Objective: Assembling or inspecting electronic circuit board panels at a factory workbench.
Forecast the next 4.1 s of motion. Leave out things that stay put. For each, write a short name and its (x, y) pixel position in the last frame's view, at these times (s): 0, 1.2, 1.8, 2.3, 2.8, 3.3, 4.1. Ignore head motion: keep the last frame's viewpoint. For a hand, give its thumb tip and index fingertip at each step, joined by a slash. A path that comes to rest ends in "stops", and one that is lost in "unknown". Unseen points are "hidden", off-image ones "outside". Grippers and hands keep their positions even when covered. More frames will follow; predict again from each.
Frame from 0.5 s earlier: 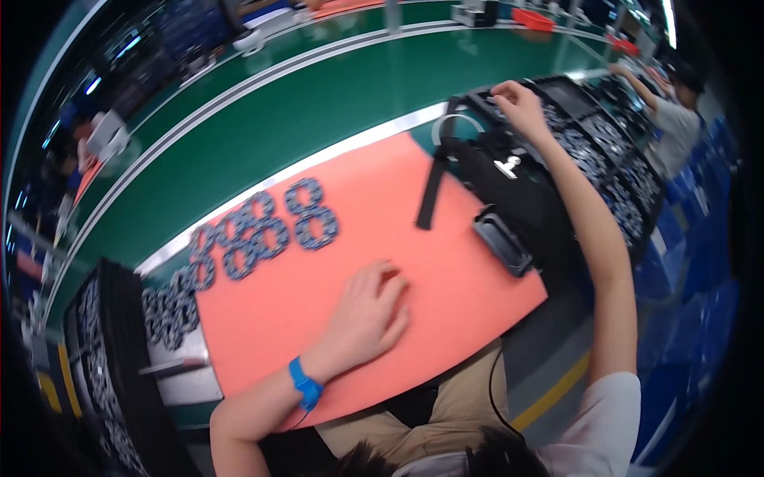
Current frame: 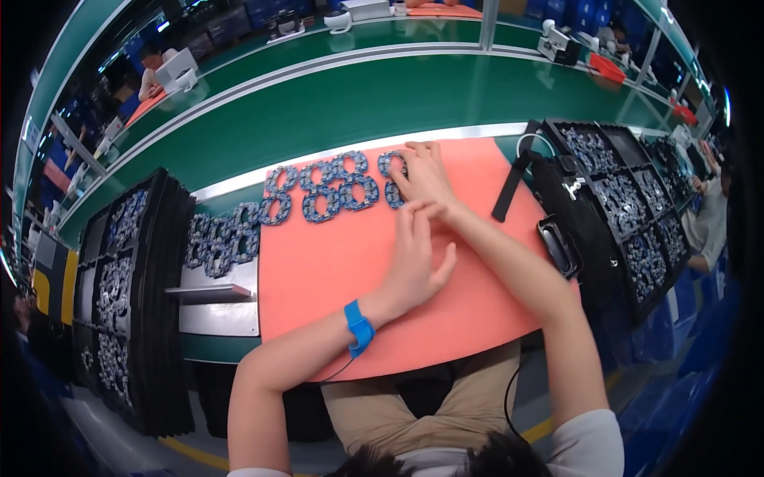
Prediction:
blue ring-shaped circuit board: (393, 165) (416, 191) (410, 181) (417, 182) (412, 135) (629, 139) (634, 159)
blue ring-shaped circuit board: (396, 193) (401, 218) (406, 234) (412, 218) (373, 237) (397, 248) (382, 260)
left hand: (450, 246)/(442, 209) (413, 217)/(387, 178) (426, 209)/(412, 204) (423, 211)/(418, 210) (386, 188)/(388, 195) (421, 255)/(414, 231) (409, 261)/(405, 238)
right hand: (396, 167)/(404, 160) (401, 150)/(404, 182) (410, 140)/(401, 169) (400, 154)/(420, 181) (414, 157)/(416, 135) (613, 139)/(623, 146) (636, 158)/(638, 164)

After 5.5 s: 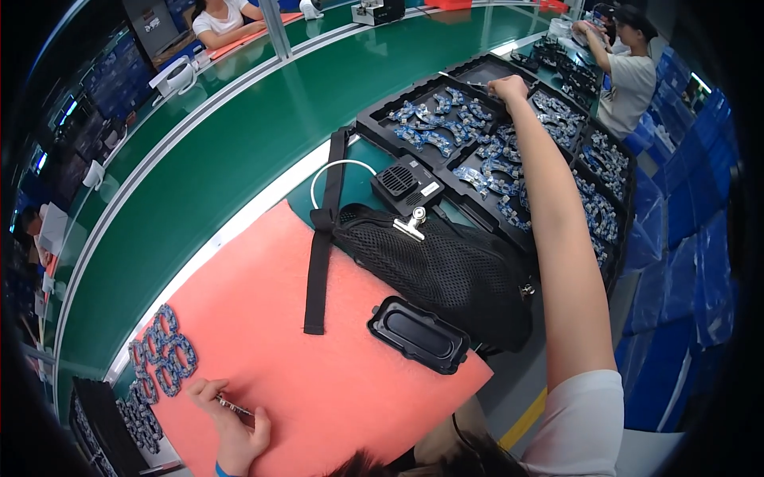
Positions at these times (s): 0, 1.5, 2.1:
blue ring-shaped circuit board: (235, 408) (212, 371) (217, 369)
left hand: (255, 414)/(223, 383) (232, 363)/(197, 359) (238, 362)/(202, 356)
right hand: (489, 85)/(493, 87) (209, 356)/(213, 362) (212, 353)/(216, 362)

